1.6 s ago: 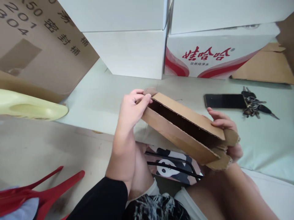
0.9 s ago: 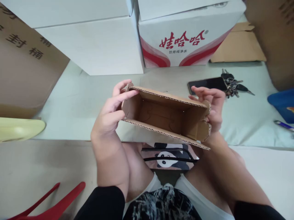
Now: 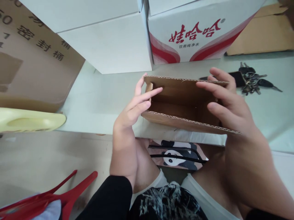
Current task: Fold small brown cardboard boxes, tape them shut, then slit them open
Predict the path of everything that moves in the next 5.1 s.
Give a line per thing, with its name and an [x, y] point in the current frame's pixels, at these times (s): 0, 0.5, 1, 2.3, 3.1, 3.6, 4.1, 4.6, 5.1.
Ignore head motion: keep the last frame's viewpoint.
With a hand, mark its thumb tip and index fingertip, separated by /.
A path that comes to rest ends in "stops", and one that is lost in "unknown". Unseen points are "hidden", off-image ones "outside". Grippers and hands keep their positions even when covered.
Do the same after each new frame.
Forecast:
small brown cardboard box: [186, 105] [186, 102] [183, 103] [190, 116] [187, 112] [186, 109] [188, 106] [184, 102] [183, 102]
left hand: [154, 102]/[159, 92] [157, 101]/[157, 93] [159, 103]/[155, 99] [159, 103]/[160, 81] unknown
right hand: [207, 105]/[198, 85] [210, 102]/[225, 93] [202, 104]/[221, 87] unknown

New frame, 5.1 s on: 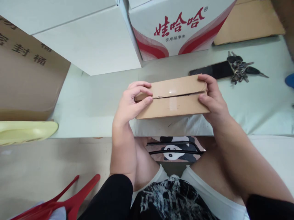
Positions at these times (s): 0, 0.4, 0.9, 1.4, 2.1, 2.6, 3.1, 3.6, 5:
left hand: [152, 98]/[151, 98] [160, 101]/[167, 97] [167, 107]/[171, 90] [169, 108]/[168, 92] [158, 103]/[157, 103] [159, 105]/[158, 102] [160, 105]/[157, 100] [168, 106]/[171, 90] [170, 106]/[172, 95]

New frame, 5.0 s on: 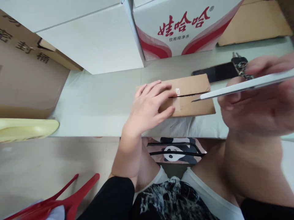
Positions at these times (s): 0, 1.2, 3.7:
white pen-shaped craft knife: [246, 86] [219, 105] [241, 106]
left hand: [173, 107]/[176, 96] [173, 106]/[178, 94] [158, 108]/[156, 96]
right hand: [275, 80]/[266, 71] [200, 103]/[205, 106] [213, 115]/[190, 106]

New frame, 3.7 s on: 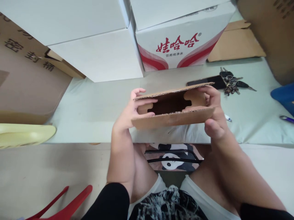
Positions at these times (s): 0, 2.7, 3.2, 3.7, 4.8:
small brown cardboard box: [175, 108] hidden [172, 102] [160, 87] outside

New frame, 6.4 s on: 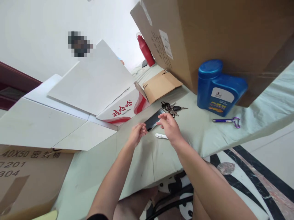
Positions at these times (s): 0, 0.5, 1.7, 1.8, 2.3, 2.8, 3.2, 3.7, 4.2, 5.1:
small brown cardboard box: [67, 152] [67, 152] [67, 152] [67, 152] [65, 155] [66, 175] [111, 154] [113, 155] [122, 150] [116, 158]
left hand: [145, 124]/[144, 125] [116, 153]/[115, 161] [84, 180]/[86, 189] [83, 181]/[85, 190] [78, 187]/[80, 196] [75, 196]/[74, 204] [68, 195]/[73, 199] [85, 172]/[92, 163] [96, 168]/[87, 164] [86, 184]/[99, 163]
right hand: [159, 119]/[159, 117] [148, 150]/[150, 144] [84, 160]/[83, 158] [75, 161]/[73, 159] [64, 165]/[62, 161] [73, 173]/[73, 169] [111, 152]/[99, 148] [127, 157]/[128, 141] [138, 139]/[137, 132] [123, 163]/[120, 143]

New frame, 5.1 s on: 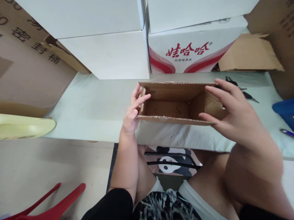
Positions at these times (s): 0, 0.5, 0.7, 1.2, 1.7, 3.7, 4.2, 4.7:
small brown cardboard box: [177, 104] [176, 103] [177, 101] [173, 101] [174, 101] [178, 119] [185, 113] [176, 110]
left hand: [137, 111]/[149, 97] [124, 104]/[153, 100] [140, 108]/[149, 97] [137, 104]/[153, 100] [149, 108]/[151, 99] [146, 102]/[148, 98] unknown
right hand: [198, 115]/[202, 88] [204, 108]/[199, 89] [213, 101]/[201, 88] [214, 95]/[199, 85] [213, 106]/[204, 83] unknown

